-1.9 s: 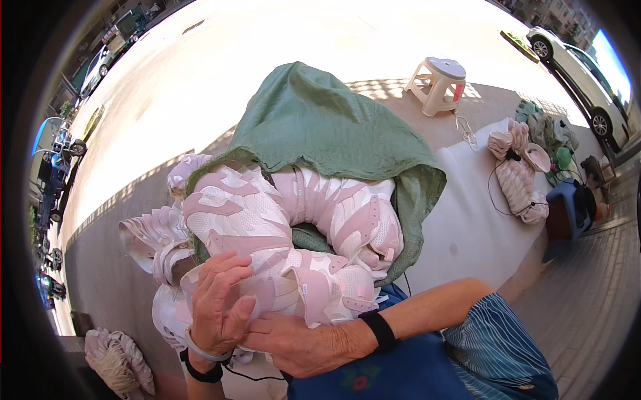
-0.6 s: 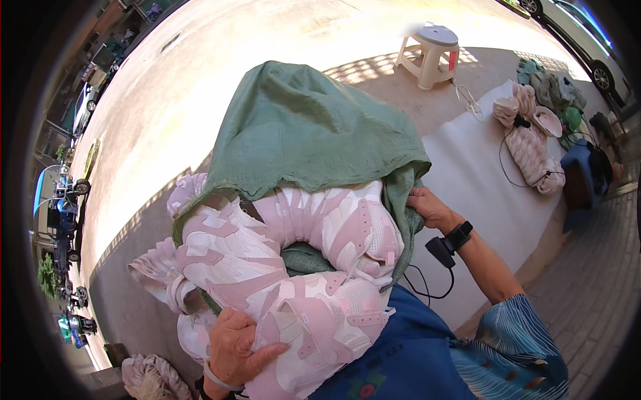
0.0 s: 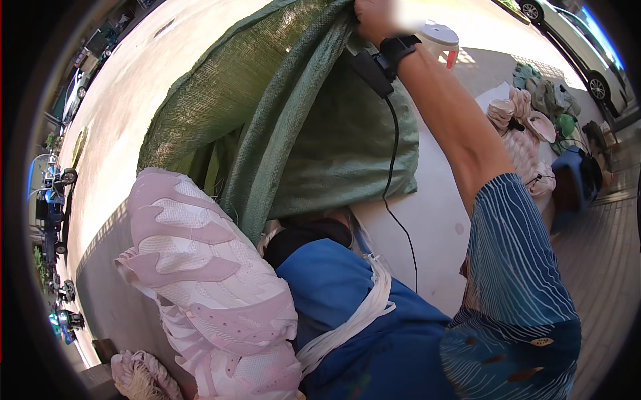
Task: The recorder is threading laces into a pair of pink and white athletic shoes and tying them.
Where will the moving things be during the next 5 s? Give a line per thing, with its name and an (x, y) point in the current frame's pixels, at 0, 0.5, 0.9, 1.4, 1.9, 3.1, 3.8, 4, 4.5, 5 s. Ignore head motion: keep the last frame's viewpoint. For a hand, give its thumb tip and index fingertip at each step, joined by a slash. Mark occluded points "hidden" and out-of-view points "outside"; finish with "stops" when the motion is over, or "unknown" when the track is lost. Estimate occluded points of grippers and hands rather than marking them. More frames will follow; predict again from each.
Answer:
green woven sack: (285, 120) (318, 110) (319, 110) (278, 128) (301, 127) stops
bundle of pink and white shoe uppers: (215, 295) (245, 289) (247, 302) (242, 307) (239, 298) (226, 313) (176, 310) (162, 305) (156, 315) (177, 300)
left hand: (224, 376)/(218, 358) (215, 372)/(211, 366) (224, 398)/(220, 398) outside/(207, 398) (221, 365)/(211, 346) (185, 381)/(187, 363) (122, 369)/(115, 355) (124, 365)/(116, 351) (126, 366)/(119, 348) (131, 352)/(133, 339)
right hand: (359, 16)/(360, 15) (470, 43)/(472, 39) (490, 61)/(496, 57) (291, 177)/(262, 130) (293, 164)/(299, 166) (325, 220)/(321, 218) (280, 354)/(267, 339) (293, 356)/(281, 342) (295, 365)/(295, 359) (255, 361)/(243, 360)

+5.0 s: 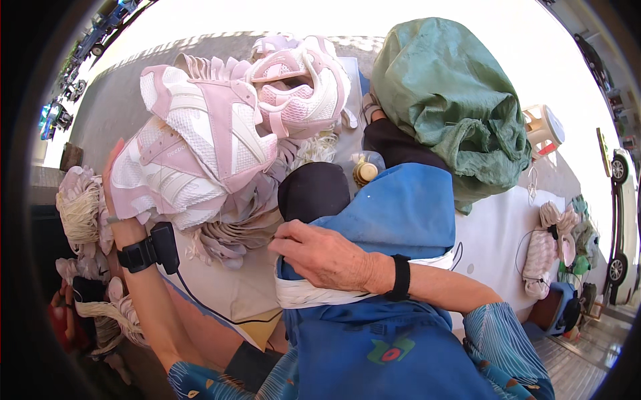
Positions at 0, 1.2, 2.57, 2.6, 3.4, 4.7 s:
bundle of pink and white shoe uppers: (225, 135) (245, 171) (254, 170) (255, 171) (258, 176) (250, 181)
left hand: (118, 150)/(132, 138) (138, 178)/(150, 179) (180, 223)/(173, 217) (181, 225)/(175, 219) (250, 264)/(244, 221) (227, 269)/(215, 244)
right hand: (295, 256)/(284, 247) (390, 144)/(376, 148) (346, 127)/(341, 124) (346, 127)/(342, 124) (341, 240)/(321, 216) (327, 223)/(312, 197)

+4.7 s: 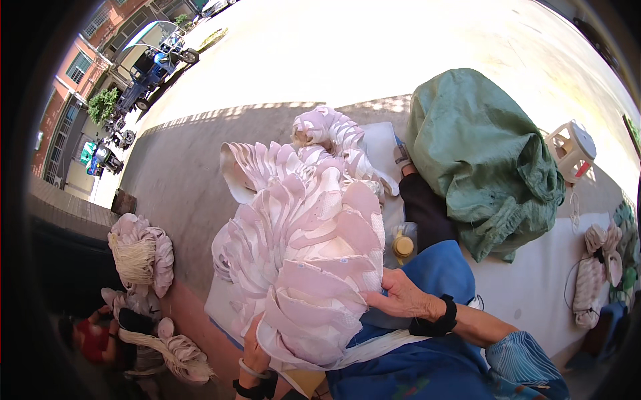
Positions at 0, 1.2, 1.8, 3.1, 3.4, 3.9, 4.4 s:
bundle of pink and white shoe uppers: (301, 265) (315, 276) (331, 280) (195, 253) (261, 265) (273, 246) (276, 250)
left hand: (281, 331)/(271, 311) (314, 346)/(318, 313) (281, 345)/(272, 316) (194, 364)/(160, 321) (200, 319)/(194, 279) (211, 270)/(223, 256) (217, 277)/(227, 268)
right hand: (361, 301)/(350, 280) (358, 205)/(340, 215) (406, 234)/(385, 239) (228, 142)/(167, 213) (283, 247)/(277, 223) (282, 201)/(282, 193) (352, 288)/(367, 312)

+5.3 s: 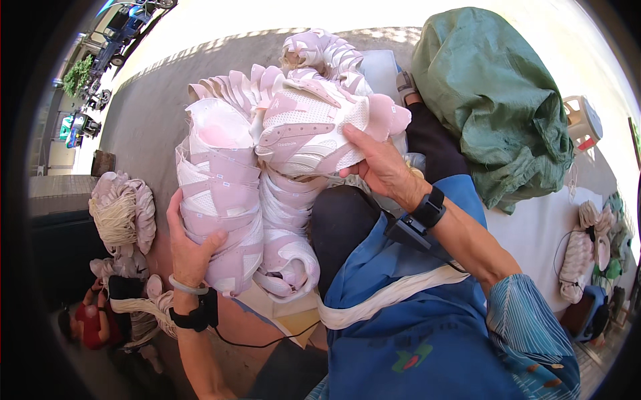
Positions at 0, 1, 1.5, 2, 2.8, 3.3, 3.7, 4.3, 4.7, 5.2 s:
bundle of pink and white shoe uppers: (265, 185) (286, 167) (290, 167) (278, 172) (269, 175) (272, 178) (271, 175) (260, 180) stops
white shoelace: hidden hidden hidden hidden hidden hidden hidden (306, 182) (307, 181) (299, 168)
left hand: (225, 234)/(182, 192) (251, 203)/(222, 154) (269, 169)/(264, 143) (297, 200)/(300, 191) (290, 194)/(298, 169) (302, 187)/(310, 172) (293, 181)/(295, 177) (284, 186)/(285, 179) (290, 190)/(285, 192) (294, 188)/(287, 188)
right hand: (344, 129)/(334, 124) (315, 86)/(320, 96) (337, 122)/(334, 119) (310, 116)/(309, 120) (323, 115)/(309, 105) (308, 195)/(316, 193) (309, 182)/(314, 185) (322, 174)/(325, 180) (321, 173)/(316, 175) (308, 151)/(304, 151)

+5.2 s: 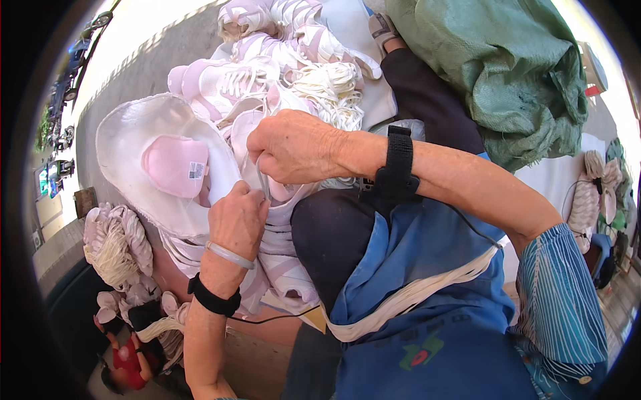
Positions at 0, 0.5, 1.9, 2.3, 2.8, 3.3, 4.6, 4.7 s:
white shoelace: (263, 180) (275, 184) (264, 171) (250, 163) (249, 175) (257, 172) (263, 155) (263, 157)
left hand: (265, 203)/(258, 205) (266, 198)/(256, 198) (266, 185)/(265, 196) (243, 169)/(251, 169) (244, 181)/(247, 177) (227, 174)/(223, 177) (245, 175)/(255, 176) (261, 178)/(268, 175)
right hand: (268, 159)/(264, 158) (279, 168)/(285, 174) (280, 198)/(275, 187) (269, 203)/(284, 190) (259, 190)/(275, 193) (298, 189)/(318, 198) (288, 127)/(279, 146) (249, 135)/(247, 153)

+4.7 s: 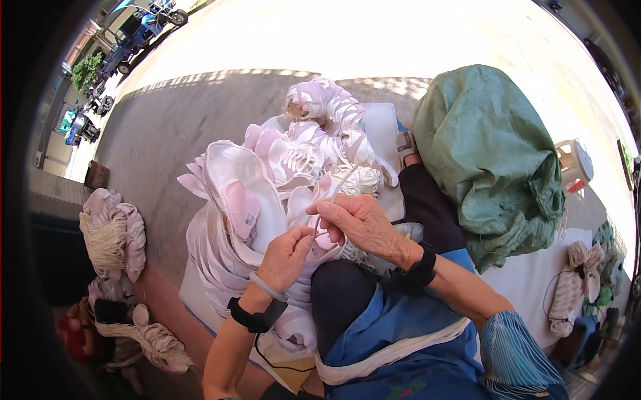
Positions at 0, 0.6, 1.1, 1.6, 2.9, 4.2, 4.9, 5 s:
white shoelace: (319, 222) (294, 243) (288, 234) (288, 234) (300, 229) (298, 238) (297, 243) (295, 243)
left hand: (308, 237)/(311, 236) (290, 229)/(298, 233) (287, 236)/(283, 228) (290, 239)/(294, 225) (293, 230)/(295, 237) (298, 240)/(291, 227) (290, 244)/(284, 240) (288, 245)/(285, 241)
right hand: (323, 205)/(312, 215) (307, 247)/(311, 258) (297, 242)/(296, 241) (293, 224)/(287, 241) (307, 223)/(303, 210) (307, 242)/(307, 239) (301, 237)/(299, 245) (299, 238)/(297, 246)

